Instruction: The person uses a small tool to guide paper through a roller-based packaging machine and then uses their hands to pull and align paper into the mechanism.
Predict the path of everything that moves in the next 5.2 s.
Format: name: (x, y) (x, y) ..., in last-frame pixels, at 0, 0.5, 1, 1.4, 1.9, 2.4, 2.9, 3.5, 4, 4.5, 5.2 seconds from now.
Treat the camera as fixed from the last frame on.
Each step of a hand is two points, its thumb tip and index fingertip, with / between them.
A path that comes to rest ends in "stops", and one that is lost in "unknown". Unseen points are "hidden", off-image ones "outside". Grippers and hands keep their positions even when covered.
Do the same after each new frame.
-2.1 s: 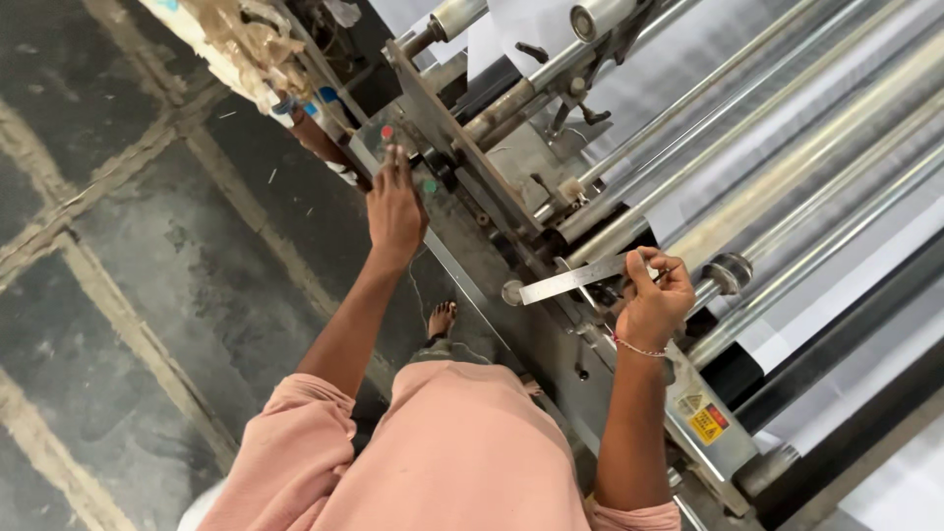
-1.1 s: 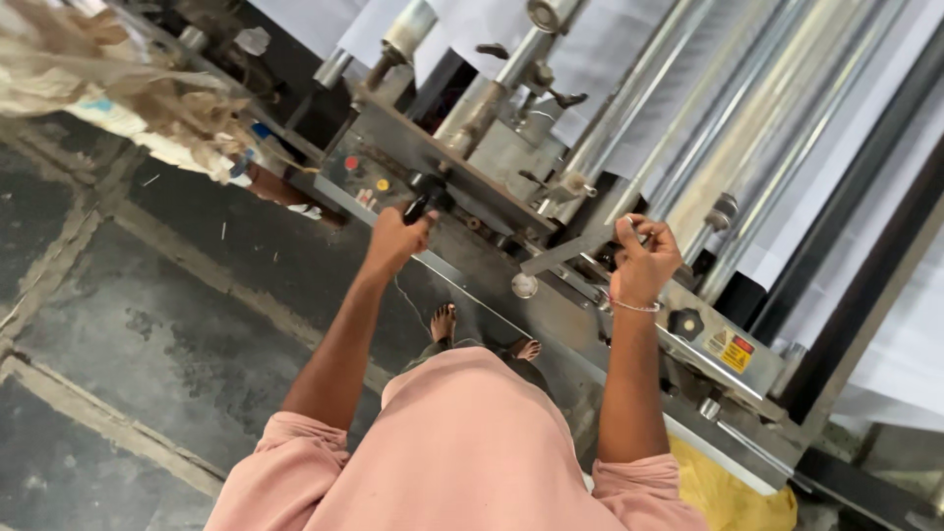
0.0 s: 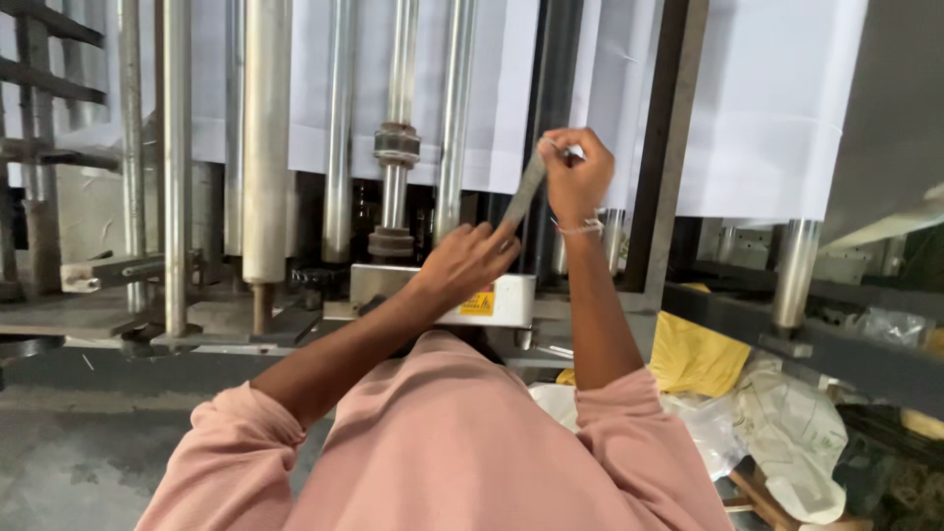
steel ruler: (525, 192) (476, 131) stops
left hand: (493, 262)/(508, 243) (468, 190)/(473, 164) (468, 193)/(471, 175) (467, 196)/(472, 176) (467, 193)/(472, 175) (463, 195)/(472, 173) (467, 194)/(473, 172) stops
right hand: (543, 143)/(553, 147) (488, 100)/(485, 102) (493, 100)/(492, 103) stops

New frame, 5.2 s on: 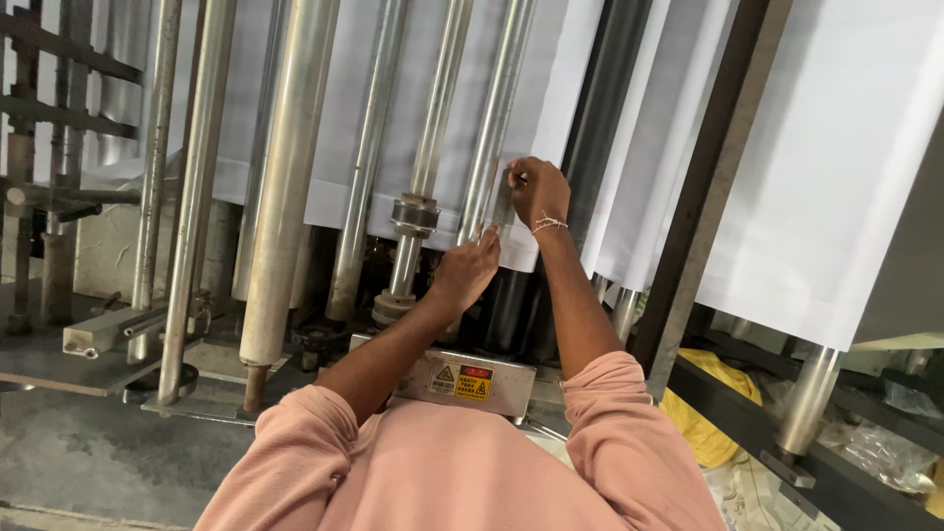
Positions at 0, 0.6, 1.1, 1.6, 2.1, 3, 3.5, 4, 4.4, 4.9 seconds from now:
steel ruler: (501, 205) (509, 278) (132, 479) outside outside outside outside outside outside outside
left hand: (481, 258)/(488, 242) (447, 341)/(471, 319) outside outside outside outside outside outside outside outside
right hand: (521, 181)/(514, 185) (536, 227)/(549, 225) (222, 415)/(236, 410) outside outside outside outside outside outside outside

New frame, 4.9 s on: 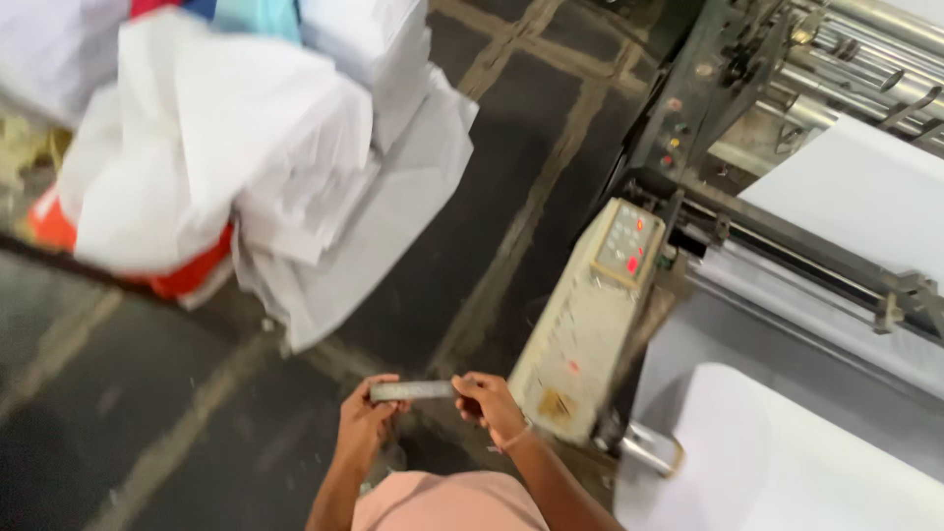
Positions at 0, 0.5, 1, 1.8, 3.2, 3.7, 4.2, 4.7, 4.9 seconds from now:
steel ruler: (416, 389) (476, 167) (558, 44) (724, 34) (705, 32) (717, 15) outside (867, 7) (863, 22)
left hand: (393, 399)/(397, 381) (448, 173)/(458, 162) (547, 27)/(552, 32) outside (706, 15)/(725, 25) outside/(724, 4) outside outside (839, 8)/(848, 12)
right hand: (457, 379)/(461, 397) (499, 184)/(495, 195) (580, 59)/(575, 66) (729, 49)/(719, 44) (712, 54)/(711, 55) (719, 33)/(717, 35) outside (876, 27)/(885, 31) (874, 32)/(883, 31)

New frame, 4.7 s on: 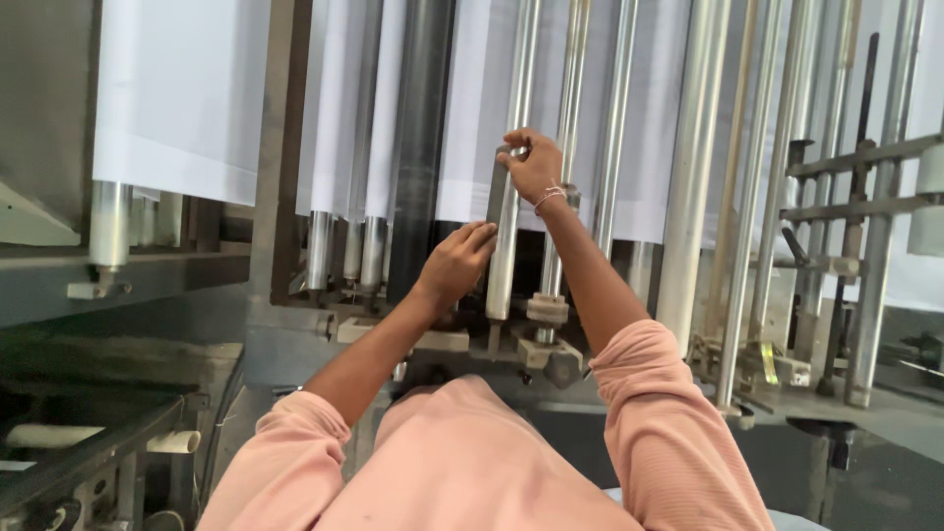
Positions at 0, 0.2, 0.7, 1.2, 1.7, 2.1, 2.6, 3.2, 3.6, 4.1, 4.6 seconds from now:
steel ruler: (497, 192) (488, 177) (481, 171) (484, 173) (484, 173) (485, 168) (612, 269) (815, 475) (819, 471) (809, 481) (650, 490)
black crank handwheel: (823, 428) (823, 428) (823, 428) (823, 428) (823, 428) (823, 428) (823, 428) (823, 428) (807, 404) (789, 392) (814, 407)
left hand: (482, 252)/(492, 234) (477, 228)/(483, 211) (472, 223)/(478, 209) (472, 221)/(477, 207) (471, 219)/(477, 208) (474, 218)/(479, 206) (579, 330)/(598, 321) (770, 510)/(784, 509) (772, 512)/(790, 511) (767, 522)/(777, 522) (607, 493)/(624, 488)
right hand: (501, 155)/(507, 139) (492, 148)/(494, 136) (494, 142)/(491, 146) (492, 141)/(491, 146) (495, 141)/(493, 147) (494, 139)/(493, 144) (630, 216)/(640, 220) (847, 456)/(870, 461) (820, 426)/(829, 426) (783, 413)/(791, 413) (777, 418)/(764, 424)

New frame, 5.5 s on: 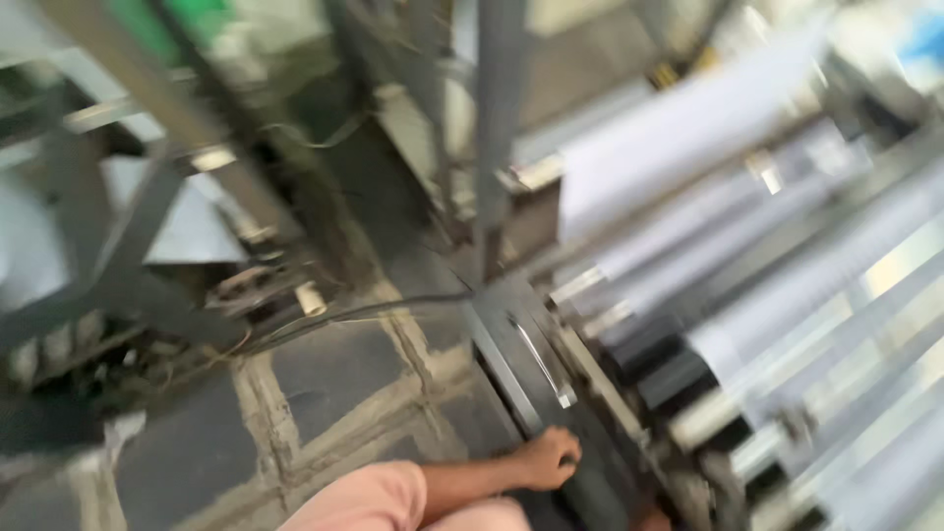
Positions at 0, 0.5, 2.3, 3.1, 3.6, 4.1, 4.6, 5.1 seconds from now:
left hand: (571, 470)/(575, 460) (426, 366)/(430, 373) (397, 4)/outside outside stops
right hand: (639, 454)/(642, 444) (488, 301)/(495, 300) outside outside outside outside outside outside

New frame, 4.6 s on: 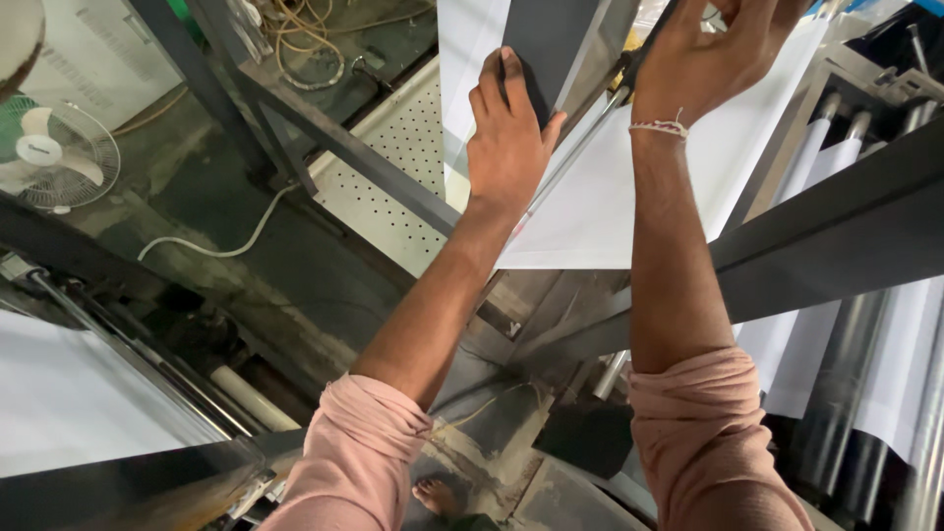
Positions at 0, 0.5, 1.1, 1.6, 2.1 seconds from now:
right hand: outside outside outside outside outside/(725, 22)

